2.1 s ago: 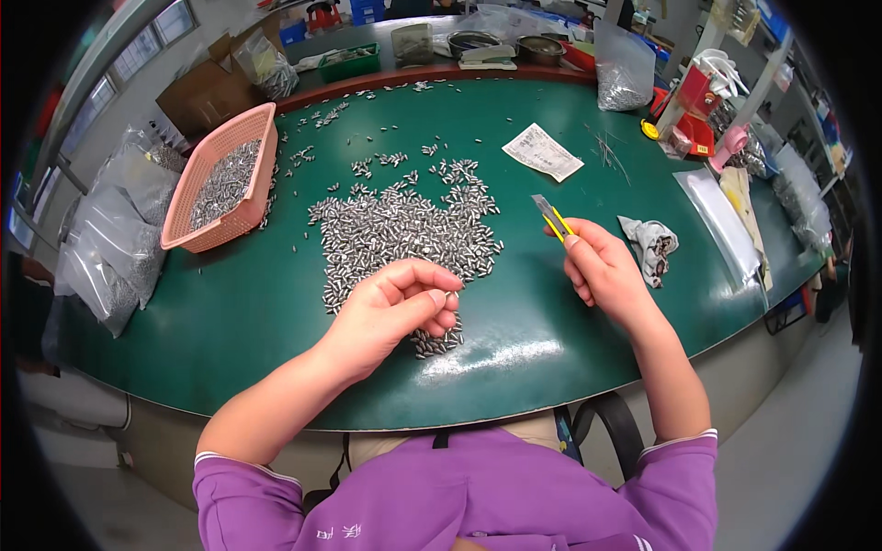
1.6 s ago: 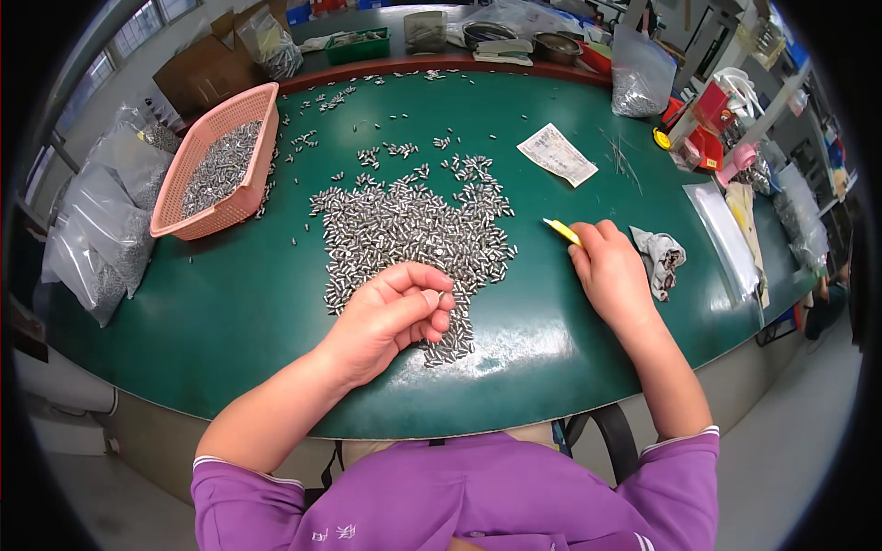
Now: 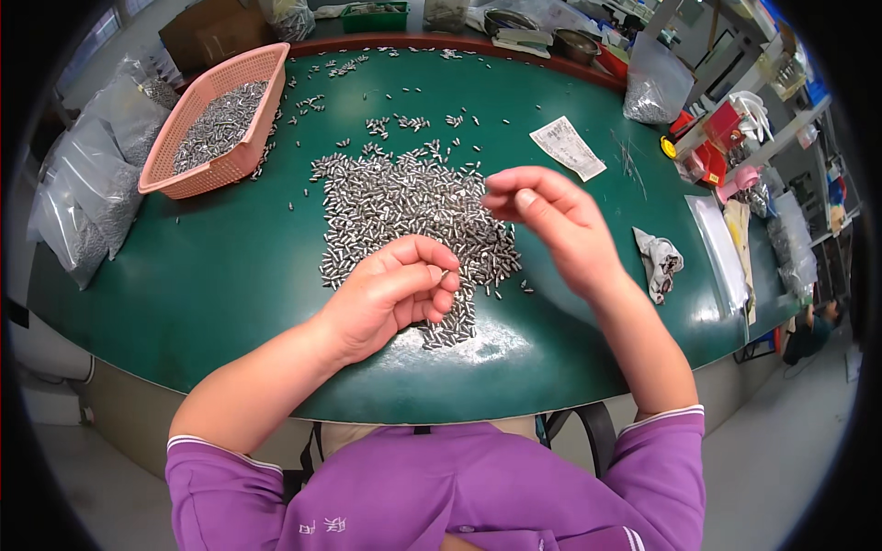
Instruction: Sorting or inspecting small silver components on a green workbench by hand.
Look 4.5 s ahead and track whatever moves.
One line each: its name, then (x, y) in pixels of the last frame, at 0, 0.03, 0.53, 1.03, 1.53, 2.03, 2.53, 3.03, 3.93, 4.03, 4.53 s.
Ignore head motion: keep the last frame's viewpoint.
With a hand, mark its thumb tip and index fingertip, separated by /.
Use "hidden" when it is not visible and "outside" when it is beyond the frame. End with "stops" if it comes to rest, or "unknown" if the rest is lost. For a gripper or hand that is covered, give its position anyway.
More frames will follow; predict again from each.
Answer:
handful of small silver components: (445, 275) (444, 276) (444, 281) (443, 276) (442, 284) (444, 301) (464, 292) (456, 294) (444, 310) (444, 310) (469, 304)
left hand: (436, 271)/(450, 262) (435, 271)/(450, 262) (434, 274)/(452, 270) (435, 271)/(453, 266) (436, 280)/(450, 270) (465, 307)/(471, 293) (457, 290)/(468, 294) (448, 289)/(466, 290) (447, 288)/(470, 293) (448, 287)/(469, 291) (466, 303)/(468, 304)
right hand: (519, 192)/(488, 179) (526, 195)/(501, 182) (518, 287)/(507, 239) (514, 285)/(502, 262) (516, 325)/(503, 310) (473, 308)/(467, 294) (530, 251)/(526, 239) (522, 278)/(523, 268) (533, 260)/(532, 250) (528, 262)/(528, 254) (491, 297)/(491, 285)

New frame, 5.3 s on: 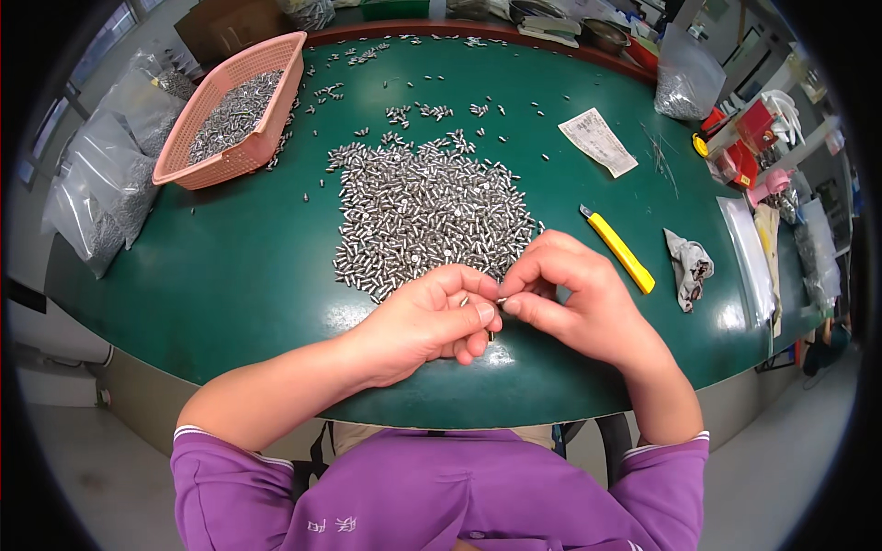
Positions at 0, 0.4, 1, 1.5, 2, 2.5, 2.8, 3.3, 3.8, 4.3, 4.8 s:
handful of small silver components: (466, 302) (490, 298) (490, 299) (489, 300) (464, 314) (465, 314) (474, 309) (489, 301) (466, 317) (466, 297) (464, 309)
left hand: (488, 304)/(494, 298) (483, 296)/(491, 304) (475, 286)/(492, 297) (483, 294)/(495, 306) (469, 279)/(495, 296) (470, 281)/(494, 298) (479, 293)/(495, 301) (485, 298)/(494, 307) (472, 288)/(496, 299) (489, 302)/(495, 294) (470, 278)/(494, 291)
right hand: (513, 303)/(514, 290) (538, 273)/(538, 260) (535, 271)/(539, 263) (527, 277)/(529, 265) (548, 266)/(549, 251) (550, 269)/(551, 258) (526, 284)/(534, 269) (533, 274)/(533, 260) (549, 272)/(548, 259) (502, 311)/(500, 297) (542, 276)/(541, 263)

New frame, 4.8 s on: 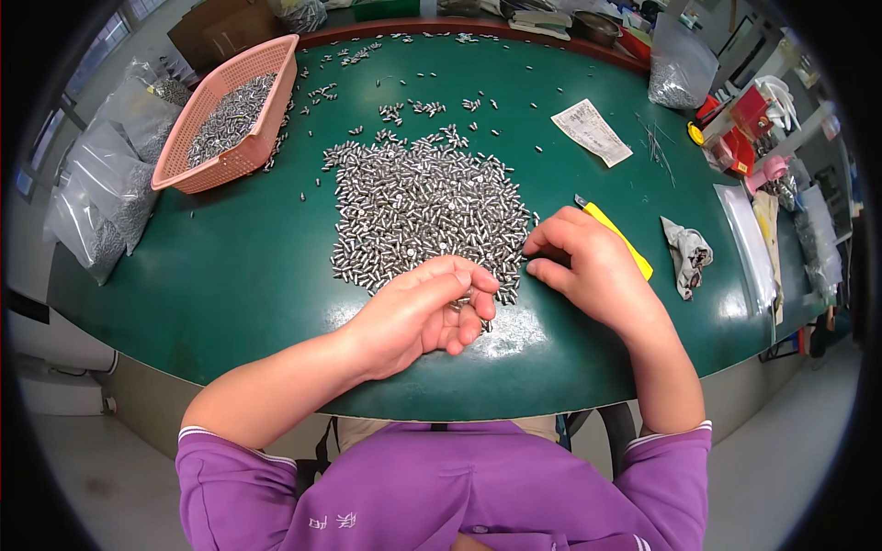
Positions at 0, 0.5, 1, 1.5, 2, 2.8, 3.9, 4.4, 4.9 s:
left hand: (466, 271)/(491, 283) (483, 291)/(489, 291) (466, 276)/(489, 289) (484, 290)/(490, 286) (466, 277)/(487, 286) (485, 292)/(489, 287) (487, 297)/(491, 295) (470, 275)/(491, 289) (486, 295)/(489, 296)
right hand: (539, 268)/(538, 254) (508, 288)/(511, 276) (537, 266)/(535, 255) (501, 294)/(502, 279) (536, 257)/(530, 244) (501, 289)/(498, 278) (500, 294)/(497, 284) (536, 259)/(535, 248) (499, 293)/(497, 283)

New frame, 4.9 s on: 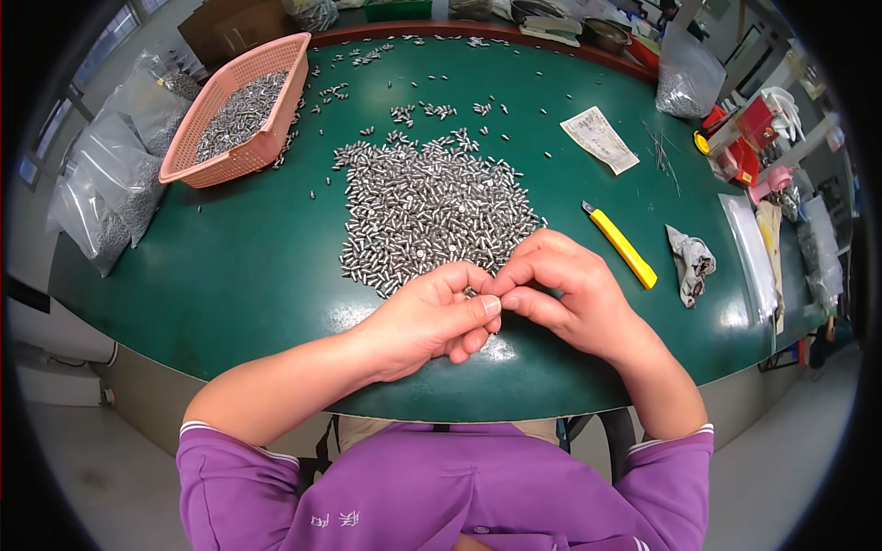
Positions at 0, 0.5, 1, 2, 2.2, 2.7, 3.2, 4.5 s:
handful of small silver components: (470, 293) (470, 307) (468, 292) (472, 299) (473, 300) (479, 318) (475, 302) (469, 315)
left hand: (493, 297)/(496, 299) (473, 277)/(499, 292) (493, 298)/(499, 295) (498, 309)/(499, 305) (498, 308)/(499, 309) (489, 292)/(500, 306) (498, 308)/(501, 308) (489, 289)/(498, 297)
right hand: (507, 296)/(505, 285) (539, 273)/(532, 261) (518, 284)/(517, 277) (523, 307)/(527, 295) (521, 304)/(520, 292) (539, 293)/(536, 282) (512, 308)/(512, 294) (528, 275)/(525, 263)

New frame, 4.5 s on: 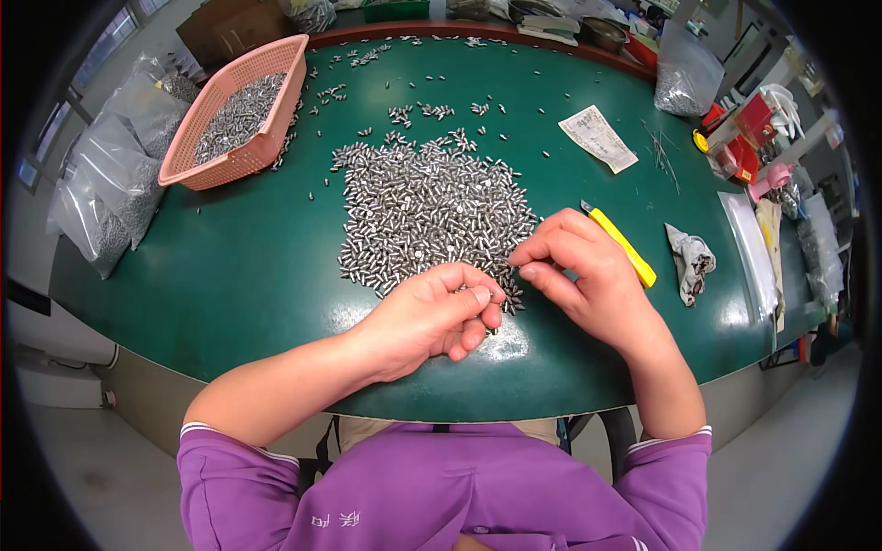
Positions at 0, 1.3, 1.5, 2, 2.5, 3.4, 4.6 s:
right hand: (526, 275)/(523, 263) (537, 272)/(532, 257) (533, 275)/(530, 264) (532, 265)/(529, 253) (534, 271)/(535, 261) (530, 273)/(529, 260) (532, 259)/(529, 246)

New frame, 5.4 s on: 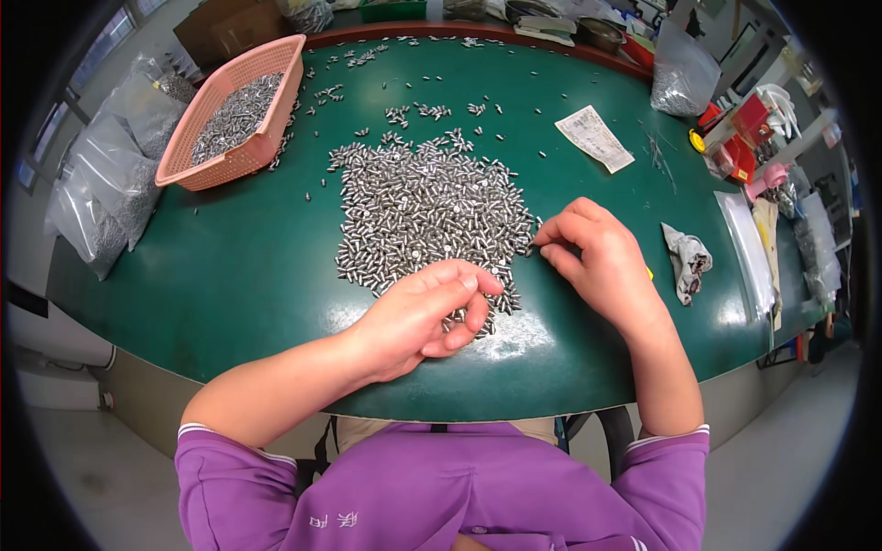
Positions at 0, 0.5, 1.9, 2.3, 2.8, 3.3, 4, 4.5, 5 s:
handful of small silver components: (455, 318) (457, 326) (459, 324) (460, 327) (460, 321) (460, 320) (454, 287) (453, 301) (407, 230)
left hand: (473, 276)/(494, 294) (482, 287)/(493, 295) (482, 288)/(493, 298) (488, 293)/(491, 300) (479, 287)/(492, 300) (474, 286)/(492, 302) (479, 288)/(487, 277) (468, 268)/(482, 279) (400, 188)/(425, 198)
right hand: (550, 251)/(548, 242) (520, 280)/(524, 270) (523, 275)/(522, 266) (503, 297)/(495, 283) (532, 251)/(524, 236) (535, 260)/(533, 248) (501, 283)/(501, 273) (520, 237)/(513, 227) (503, 252)/(496, 242)

